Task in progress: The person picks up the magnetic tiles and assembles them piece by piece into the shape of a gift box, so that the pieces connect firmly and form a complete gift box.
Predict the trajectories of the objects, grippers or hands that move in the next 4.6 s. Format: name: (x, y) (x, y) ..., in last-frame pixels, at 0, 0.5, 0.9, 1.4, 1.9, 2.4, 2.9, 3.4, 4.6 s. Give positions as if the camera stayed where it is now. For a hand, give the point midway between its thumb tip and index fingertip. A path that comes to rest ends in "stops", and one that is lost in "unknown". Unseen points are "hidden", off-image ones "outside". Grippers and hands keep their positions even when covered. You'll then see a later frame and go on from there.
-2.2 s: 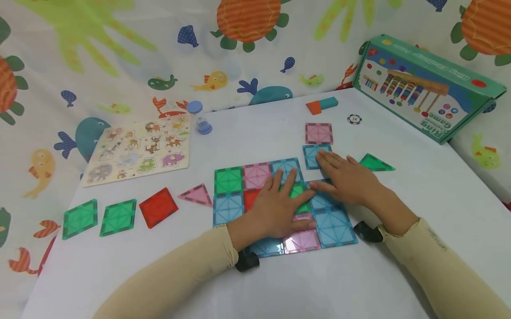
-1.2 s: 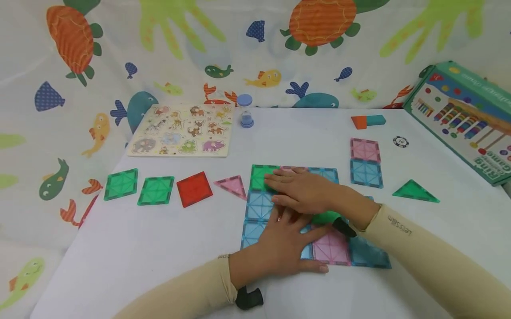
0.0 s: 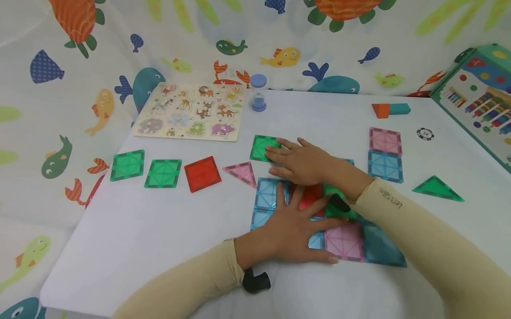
blue square magnetic tile: (383, 245) (383, 245) (385, 241) (385, 244) (437, 264) (447, 266) stops
blue square magnetic tile: (263, 221) (263, 221) (263, 221) (263, 221) (263, 221) (268, 227) (242, 240) (203, 240) (208, 238)
left hand: (337, 241) (325, 242) (370, 248) (370, 246) (360, 240) (267, 265) (239, 275) (208, 248) (210, 241)
right hand: (263, 164) (344, 218) (368, 268) (387, 284) (405, 278) (281, 237) unknown

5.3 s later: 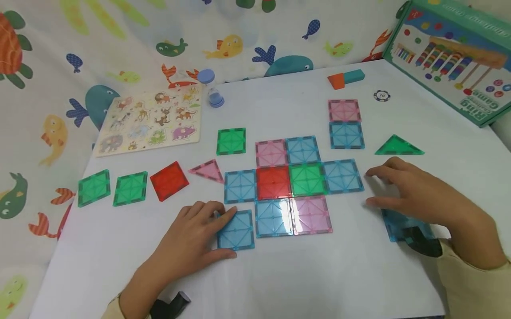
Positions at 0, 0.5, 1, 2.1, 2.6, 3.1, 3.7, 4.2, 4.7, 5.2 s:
blue square magnetic tile: (347, 136) (347, 136) (347, 136) (347, 136) (345, 137) (355, 136) (370, 138) (316, 272) (303, 259) (303, 264)
pink square magnetic tile: (344, 111) (344, 111) (344, 111) (344, 111) (344, 111) (338, 116) (332, 118) stops
blue square magnetic tile: (407, 223) (405, 220) (369, 223) (348, 214) stops
blue square magnetic tile: (236, 230) (239, 222) stops
left hand: (229, 235) (236, 215) (235, 212) (232, 216) stops
right hand: (363, 195) (399, 246) (366, 238) (334, 116) (335, 125) (340, 132) (350, 125) (305, 276) (299, 280) (331, 141)

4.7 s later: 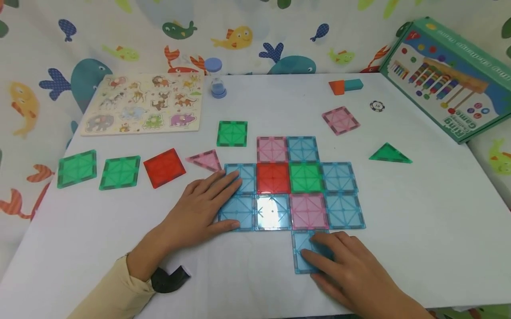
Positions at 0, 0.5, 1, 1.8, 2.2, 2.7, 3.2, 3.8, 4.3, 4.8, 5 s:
pink square magnetic tile: (341, 120) (341, 120) (336, 126) (273, 261) (273, 255) stops
blue square magnetic tile: (339, 177) (339, 177) (339, 177) (339, 177) (339, 177) (339, 180) (339, 178) (332, 172) (329, 173) stops
right hand: (301, 273) (336, 143) (331, 121) (269, 277) (283, 255) (351, 196) (352, 189) (336, 189) (330, 190) (326, 143) (300, 137)

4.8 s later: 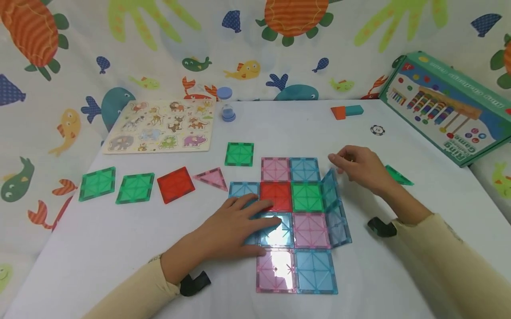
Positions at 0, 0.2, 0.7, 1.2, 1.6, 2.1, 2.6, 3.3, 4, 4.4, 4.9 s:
pink square magnetic tile: (275, 270) (275, 270) (275, 270) (275, 270) (275, 270) (275, 270) (275, 270) (275, 270) (275, 270) (275, 270) (272, 257)
blue square magnetic tile: (252, 237) (252, 237) (252, 237) (252, 237) (252, 237) (252, 237) (246, 228) (246, 226) (258, 226) stops
blue square magnetic tile: (244, 192) (244, 192) (244, 192) (244, 192) (244, 192) (244, 192) (245, 197) (249, 192) (264, 186) (275, 189) (275, 189)
right hand: (327, 161) (303, 156) (285, 163) (285, 156) (289, 171) (330, 170) (330, 230) stops

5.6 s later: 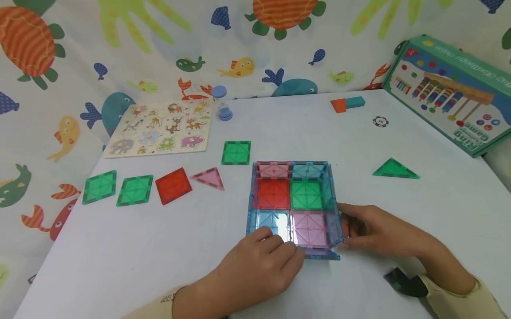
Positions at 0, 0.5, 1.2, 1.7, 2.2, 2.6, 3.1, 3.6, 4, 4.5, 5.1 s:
green square magnetic tile: (236, 152) (236, 152) (236, 152) (236, 152) (236, 152) (236, 152) (236, 153) (235, 152) (269, 217) stops
red square magnetic tile: (173, 185) (173, 185) (173, 189) (249, 175) (272, 175) stops
left hand: (294, 260) (284, 239) (166, 189) (242, 175) (268, 175) (265, 172) (228, 154) (228, 156) (258, 222) (259, 224) (251, 224)

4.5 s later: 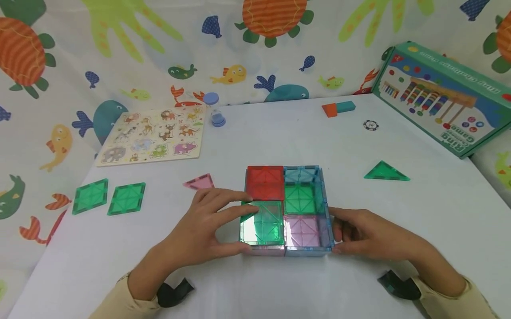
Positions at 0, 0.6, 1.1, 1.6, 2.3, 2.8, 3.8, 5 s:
green square magnetic tile: (126, 198) (126, 198) (126, 198) (126, 198) (126, 198) (126, 198) (143, 185) (308, 184)
left hand: (249, 229) (241, 229) (246, 236) (266, 238) (282, 246) (170, 181) (141, 178) (307, 187)

